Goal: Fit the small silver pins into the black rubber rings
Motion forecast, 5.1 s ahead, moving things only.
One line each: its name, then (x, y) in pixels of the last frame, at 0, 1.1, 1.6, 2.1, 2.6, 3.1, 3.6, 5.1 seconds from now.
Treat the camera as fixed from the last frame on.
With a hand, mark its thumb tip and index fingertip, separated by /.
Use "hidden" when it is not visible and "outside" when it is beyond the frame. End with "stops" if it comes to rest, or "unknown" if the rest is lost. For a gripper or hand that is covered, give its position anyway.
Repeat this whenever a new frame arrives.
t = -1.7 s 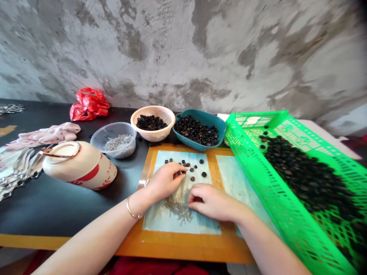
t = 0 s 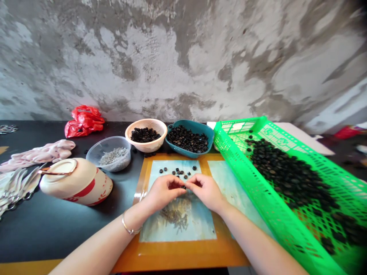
black rubber ring cap: (194, 168) (194, 168) (195, 168) (187, 179) (189, 180) (188, 183) (187, 183) (185, 185)
left hand: (185, 190)/(183, 187) (185, 183)/(182, 178) (182, 181)/(181, 177) (183, 181)/(181, 177) (183, 181)/(181, 177) (184, 184)/(182, 179) (185, 185)/(182, 180) (186, 184)/(185, 183)
right hand: (186, 184)/(187, 187) (198, 183)/(198, 177) (197, 169)/(195, 164) (189, 183)/(184, 177) (188, 184)/(188, 176) (187, 186)/(187, 180) (186, 186)/(186, 182) (187, 189)/(185, 183)

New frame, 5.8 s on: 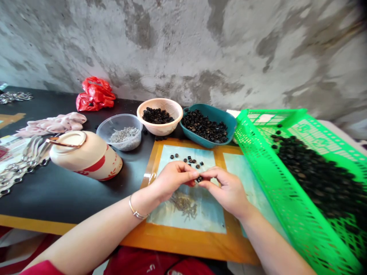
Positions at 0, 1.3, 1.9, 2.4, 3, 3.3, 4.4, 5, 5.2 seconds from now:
small black ring: hidden hidden hidden (190, 159) (192, 162) (193, 165) (201, 176) (200, 173) (200, 173)
small silver pin: hidden hidden hidden hidden hidden (199, 167) (200, 173) (199, 175) (200, 171)
left hand: (203, 174)/(197, 177) (203, 174)/(198, 179) (212, 197)/(206, 181) (189, 161)/(189, 158) (188, 169)/(192, 170) (195, 167)/(194, 162) (202, 177)/(200, 176) (202, 175)/(195, 175) (202, 173)/(199, 170)
right hand: (200, 181)/(200, 179) (200, 186)/(199, 180) (202, 187)/(201, 185) (318, 153)/(275, 141) (195, 185)/(196, 186) (205, 171)/(201, 169) (202, 171)/(205, 173) (199, 176)/(202, 181) (201, 173)/(203, 178)

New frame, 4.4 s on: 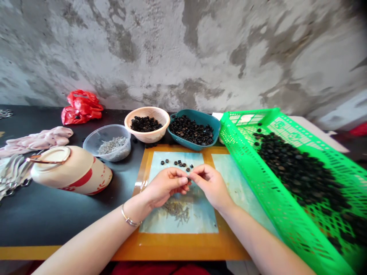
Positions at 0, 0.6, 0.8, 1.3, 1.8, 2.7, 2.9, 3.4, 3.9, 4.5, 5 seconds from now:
small black ring: (189, 179) (188, 177) (187, 176) (184, 172) (179, 165) (178, 163) (179, 163) (175, 161) (171, 158) stops
black rubber ring cap: (201, 175) (201, 175) (201, 175) (201, 175) (204, 173) (206, 164) (205, 166) (212, 165) (203, 164) (202, 161) (207, 167)
left hand: (189, 180)/(188, 179) (189, 177)/(184, 178) (189, 176)/(187, 173) (185, 173)/(185, 172) (178, 166)/(178, 165) (177, 164)/(176, 164) (178, 165)/(177, 164) (175, 162)/(173, 161) (170, 159)/(169, 157) stops
right hand: (190, 174)/(193, 176) (187, 179)/(190, 184) (189, 176)/(191, 181) (202, 163)/(200, 161) (197, 175)/(198, 174) (209, 162)/(203, 164) (208, 167)/(201, 164) (216, 161)/(209, 169) (204, 168)/(200, 161) (205, 166)/(205, 157) (209, 171)/(206, 164)

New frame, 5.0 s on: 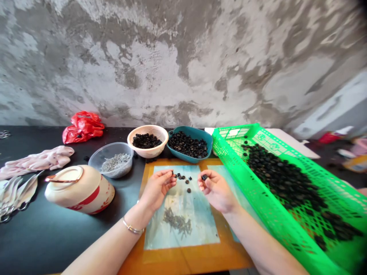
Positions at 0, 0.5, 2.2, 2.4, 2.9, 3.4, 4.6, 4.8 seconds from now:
small black ring: (173, 172) (172, 171) (172, 173) (178, 178) (181, 181) (179, 179) (167, 169) (167, 168)
handful of black rubber rings: (193, 148) (193, 148) (193, 148) (192, 148) (188, 146) (189, 146) (197, 172) (199, 179)
left hand: (171, 173)/(171, 171) (171, 173)/(171, 171) (172, 173)/(172, 172) (177, 177)/(177, 177) (181, 181)/(181, 180) (179, 178)/(178, 178) (166, 169)/(166, 167) (167, 169)/(167, 167)

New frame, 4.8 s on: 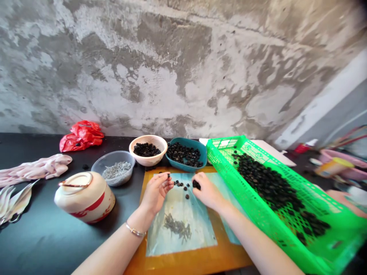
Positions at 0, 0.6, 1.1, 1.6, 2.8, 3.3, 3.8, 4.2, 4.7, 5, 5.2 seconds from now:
small black ring: (169, 175) (169, 175) (169, 176) (169, 176) (168, 175) (167, 174) (169, 175) (172, 178) (182, 186) stops
handful of black rubber rings: (196, 185) (194, 193) (192, 193) (191, 194) (200, 200) (200, 200) (190, 196) (195, 194) stops
left hand: (168, 175)/(168, 173) (169, 176)/(168, 174) (169, 176)/(169, 175) (169, 176)/(169, 175) (168, 175)/(168, 173) (167, 175)/(167, 173) (170, 176)/(169, 174) (172, 178)/(172, 176) (182, 186)/(181, 185) (183, 187)/(184, 186) (184, 187)/(184, 187)
right hand: (197, 187)/(193, 184) (193, 195)/(192, 192) (190, 197)/(187, 189) (191, 188)/(189, 190) (186, 183)/(179, 181) (177, 191)/(171, 190) (192, 195)/(188, 197) (193, 199)/(190, 198) (197, 206)/(192, 201) (198, 204)/(194, 202) (196, 203)/(193, 201)

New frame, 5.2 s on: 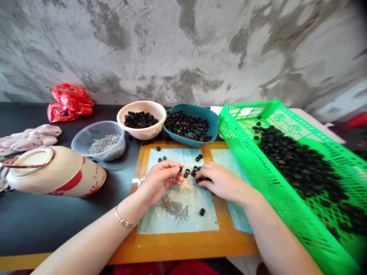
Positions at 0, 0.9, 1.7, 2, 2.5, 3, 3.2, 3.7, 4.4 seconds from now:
small black ring: (181, 169) (181, 169) (184, 172) (185, 173) (185, 174) (185, 176) (187, 178) (187, 185) (186, 189)
small silver pin: hidden hidden (186, 174) (186, 175) (186, 177) (186, 178) (186, 183) hidden hidden
handful of black rubber rings: (199, 176) (194, 170) stops
black rubber ring cap: hidden (193, 172) (192, 175) (191, 176) (191, 177) (189, 180) (190, 181) (188, 187) (187, 191)
left hand: (181, 169)/(182, 167) (182, 169)/(182, 166) (185, 173)/(183, 170) (188, 175)/(184, 172) (189, 176)/(184, 173) (188, 174)/(186, 176) (189, 176)/(187, 181) (190, 182)/(186, 186) (188, 187)/(184, 189)
right hand: (198, 183)/(195, 181) (198, 176)/(193, 175) (190, 180)/(192, 172) (190, 181)/(193, 174) (190, 181)/(192, 174) (187, 185)/(188, 176) (186, 185)/(188, 179) (184, 192)/(190, 187) (182, 195)/(183, 181)

